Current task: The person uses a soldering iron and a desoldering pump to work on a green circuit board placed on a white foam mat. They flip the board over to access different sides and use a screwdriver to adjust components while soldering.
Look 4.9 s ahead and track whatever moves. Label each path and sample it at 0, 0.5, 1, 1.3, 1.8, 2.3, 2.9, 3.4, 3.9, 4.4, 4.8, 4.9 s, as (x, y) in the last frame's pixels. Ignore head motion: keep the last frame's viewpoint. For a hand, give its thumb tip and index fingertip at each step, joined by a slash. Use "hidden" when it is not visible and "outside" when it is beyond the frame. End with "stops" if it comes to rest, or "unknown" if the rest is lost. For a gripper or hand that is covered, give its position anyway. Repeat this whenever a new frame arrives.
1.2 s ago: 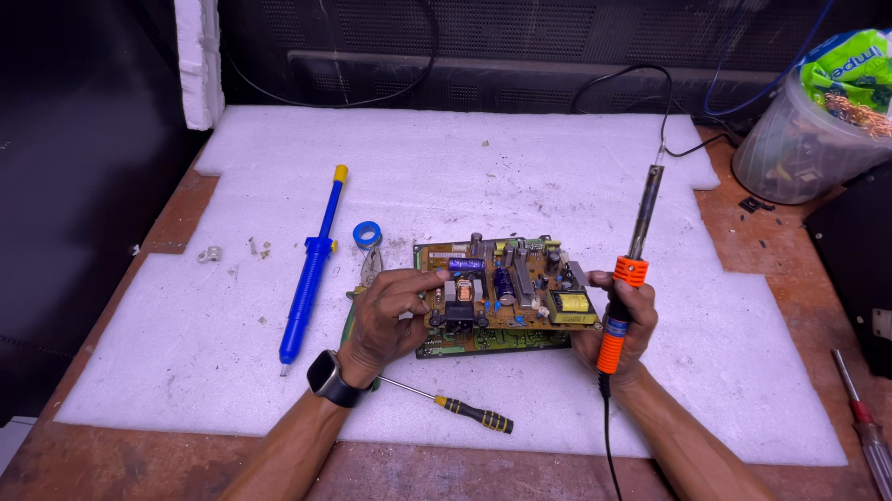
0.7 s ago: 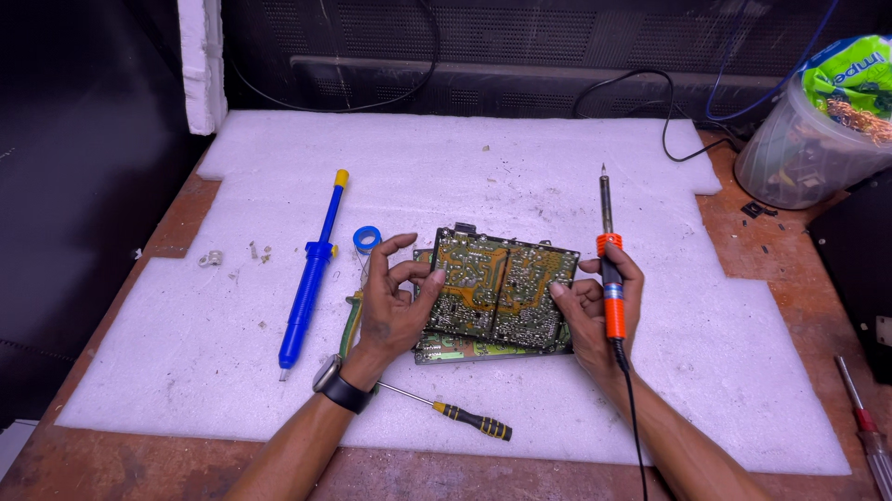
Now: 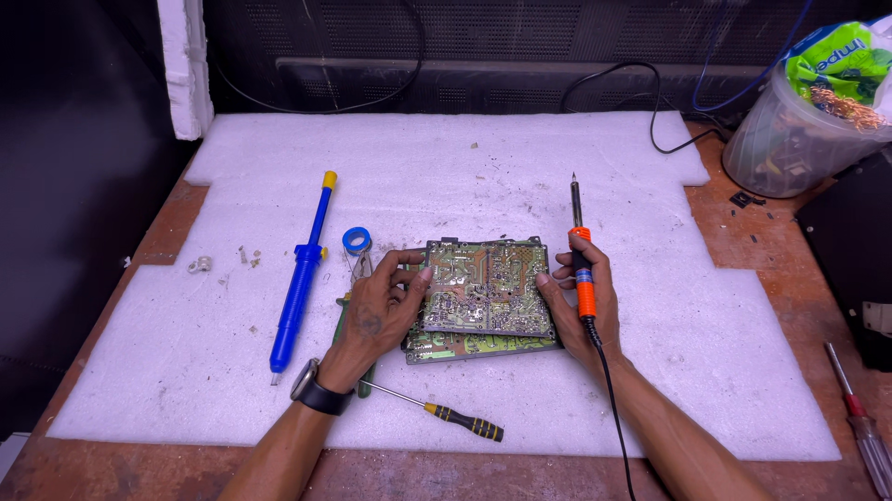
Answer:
orange-handled soldering iron: (581, 248) (558, 273) (555, 285) (550, 296) (546, 297) (538, 302) (543, 293) (543, 296) (531, 302) (526, 306) stops
left hand: (427, 271)/(422, 262) (415, 317)/(413, 308) (430, 246)/(429, 243) (428, 253)/(429, 247) (429, 255)/(431, 248) (430, 257)/(432, 252) stops
right hand: (540, 277)/(574, 240) (570, 295)/(562, 260) (567, 302)/(554, 278) (568, 305)/(549, 285) (563, 306)/(545, 286) (553, 311)/(536, 288) (565, 294)/(544, 282) (561, 302)/(542, 284) (546, 310)/(530, 290) (540, 315)/(524, 293) stops

